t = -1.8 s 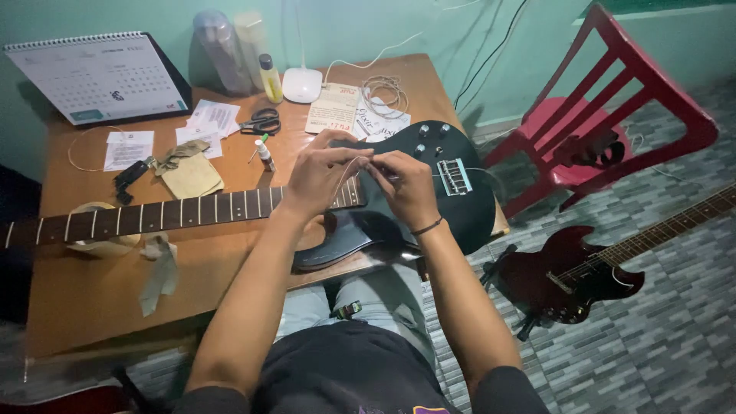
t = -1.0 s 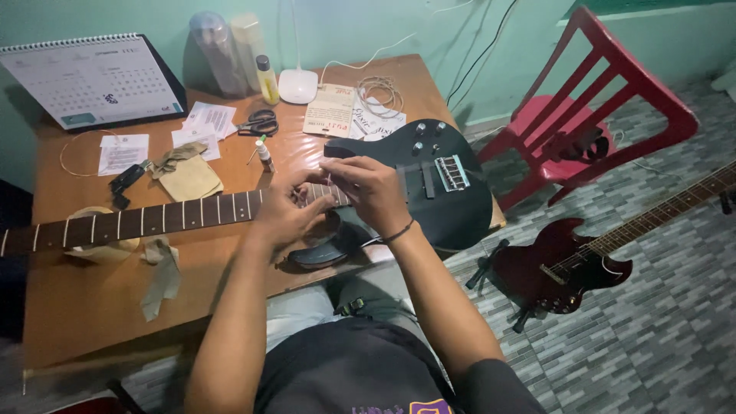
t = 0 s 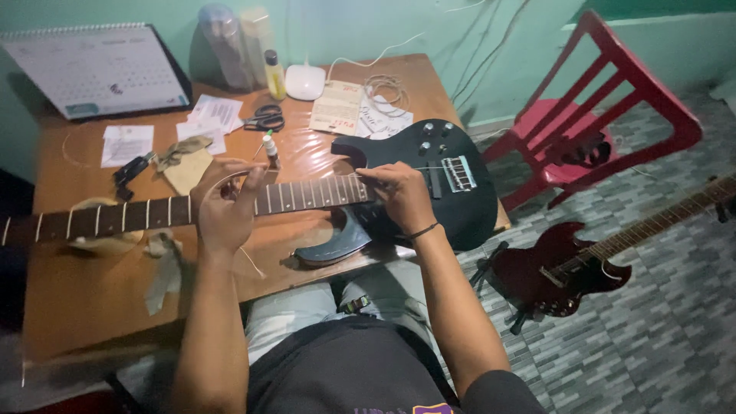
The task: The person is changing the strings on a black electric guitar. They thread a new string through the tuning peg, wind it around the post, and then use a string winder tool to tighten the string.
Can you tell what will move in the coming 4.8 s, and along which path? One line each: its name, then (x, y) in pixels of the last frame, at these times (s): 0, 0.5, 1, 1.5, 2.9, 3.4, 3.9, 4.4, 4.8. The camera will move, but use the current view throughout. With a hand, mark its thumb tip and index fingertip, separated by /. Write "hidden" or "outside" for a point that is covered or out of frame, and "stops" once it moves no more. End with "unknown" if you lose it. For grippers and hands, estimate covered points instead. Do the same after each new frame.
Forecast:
black electric guitar: (331, 191) (331, 191) (331, 191) (331, 191) (339, 191) (374, 190) (369, 192) stops
metal guitar string: (311, 171) (140, 204) (35, 250) (9, 228) outside (51, 240) (48, 249) (12, 256) outside
roll of tan tape: (103, 227) (103, 227) (103, 227) (103, 227) (78, 257) (113, 261) (118, 264) (101, 270) (101, 270)
left hand: (264, 167)/(262, 164) outside outside outside (114, 258)/(49, 248) (148, 259)/(88, 255) (148, 262)/(93, 256) (70, 307)/(66, 299) outside
right hand: (373, 184)/(358, 174) (258, 194)/(250, 184) (112, 222)/(135, 223) (19, 213)/(36, 218) outside/(2, 228) (77, 227)/(81, 226) (85, 237)/(91, 232) (42, 242)/(50, 243) (0, 258)/(7, 263)

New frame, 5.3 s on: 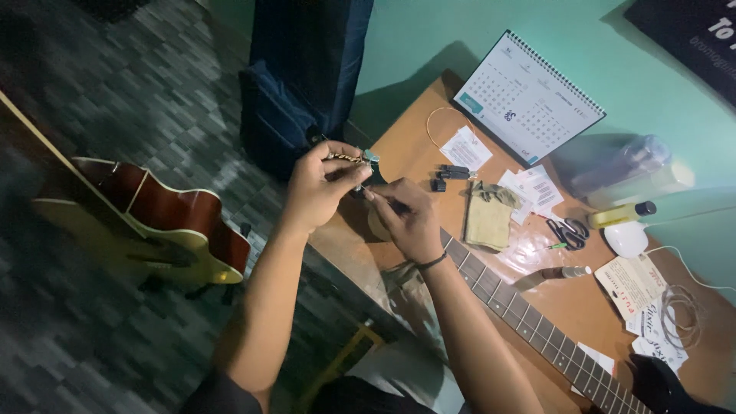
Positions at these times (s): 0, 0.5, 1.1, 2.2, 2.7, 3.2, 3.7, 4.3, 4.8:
black electric guitar: (592, 381) (592, 381) (592, 381) (592, 381) (592, 381) (588, 376) (588, 373) (583, 369) (583, 368)
metal guitar string: (365, 187) (366, 183) (366, 171) (358, 165) (351, 168) (364, 160) stops
left hand: (372, 171)/(361, 153) (363, 158)/(346, 143) (340, 124)/(330, 113) (331, 110)/(325, 92) (343, 117)/(339, 104) (372, 166)/(347, 169) (361, 160)/(351, 166) stops
right hand: (369, 190)/(367, 190) (369, 190)/(368, 184) (380, 184)/(375, 183) (376, 175)/(369, 175) (345, 164)/(340, 166) (352, 151)/(348, 147) (354, 150)/(349, 148) (371, 142)/(372, 126) (360, 137)/(375, 126)

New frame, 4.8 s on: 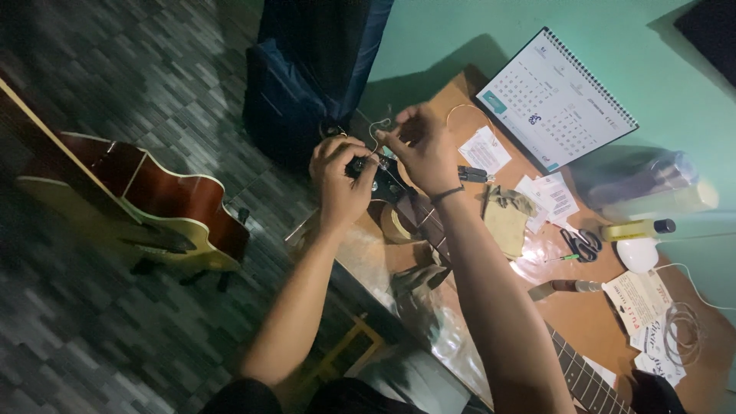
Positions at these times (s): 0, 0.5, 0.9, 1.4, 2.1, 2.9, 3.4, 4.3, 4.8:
black electric guitar: (587, 384) (593, 390) (599, 397) (604, 398) (617, 407) (607, 399) (604, 397) (593, 391) (591, 391)
right hand: (379, 134)/(396, 123) (399, 138)/(400, 140) (405, 143)/(400, 141) (408, 162)/(405, 156) (420, 162)/(418, 162) (408, 161)/(409, 155) (404, 155)/(402, 155) (396, 145)/(394, 143) (394, 143)/(393, 141)

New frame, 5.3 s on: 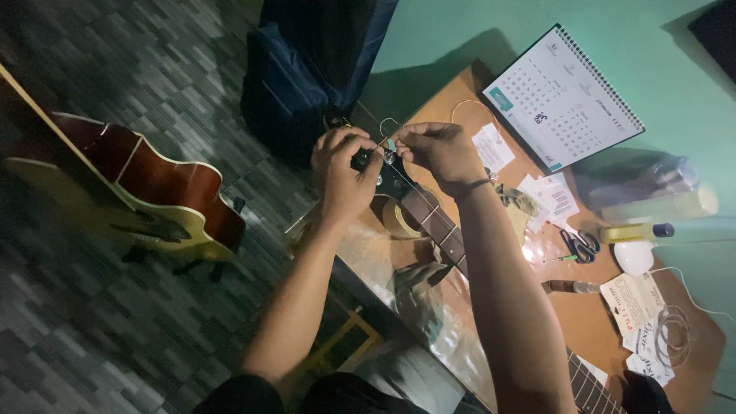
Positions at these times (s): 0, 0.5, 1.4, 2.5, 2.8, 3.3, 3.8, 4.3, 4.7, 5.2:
black electric guitar: (585, 389) (586, 390) (582, 379) (583, 383) (583, 383) (582, 382) stops
right hand: (398, 135)/(397, 134) (397, 134)/(397, 132) (394, 143)/(398, 129) (394, 140)/(397, 125) (394, 144)/(397, 127) (392, 141)/(397, 128) (401, 149)/(403, 137) (394, 136)/(406, 122) (396, 139)/(407, 127) (386, 145)/(401, 130)

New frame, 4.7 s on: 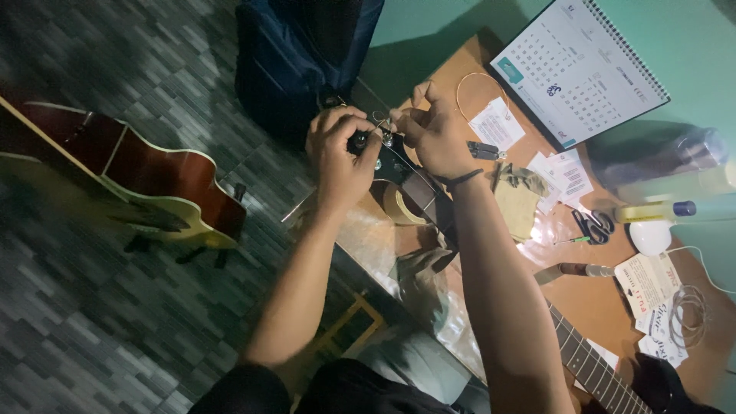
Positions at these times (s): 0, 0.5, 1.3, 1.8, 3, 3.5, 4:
black electric guitar: (590, 368) (592, 370) (618, 393) (617, 391) (629, 402) stops
metal guitar string: (384, 135) (385, 133) (384, 140) (378, 131) (383, 156) (386, 149) (394, 144)
left hand: (376, 129)/(372, 136) (377, 133)/(371, 138) (376, 136)/(370, 141) (371, 133)/(367, 140) (368, 168)/(369, 156) (365, 146)/(386, 138) (382, 144)/(361, 152)
right hand: (397, 119)/(408, 105) (385, 126)/(401, 109) (391, 122)/(391, 109) (393, 141)/(388, 130) (381, 169)/(375, 137) (381, 165)/(379, 154) (373, 165)/(379, 153)

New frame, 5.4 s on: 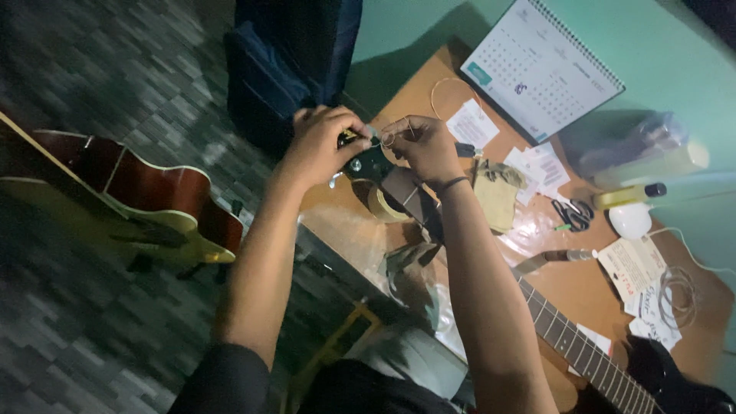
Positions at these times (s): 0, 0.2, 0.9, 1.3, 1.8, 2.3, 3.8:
black electric guitar: (591, 361) (585, 358) (575, 346) (577, 351) (578, 352) (579, 351) (585, 352)
metal guitar string: (381, 145) (377, 141) (363, 136) (362, 144) (363, 143) (373, 148) (376, 140)
left hand: (367, 144)/(365, 136) (370, 149)/(363, 137) (362, 153)/(345, 118) (361, 155)/(357, 126) (357, 159)/(354, 136) (367, 148)/(366, 138) (374, 148)/(364, 140)
right hand: (382, 136)/(383, 133) (378, 130)/(378, 129) (368, 120)/(368, 121) (363, 142)/(362, 138) (360, 141)/(360, 141) (375, 155)/(371, 152) (379, 132)/(382, 129)

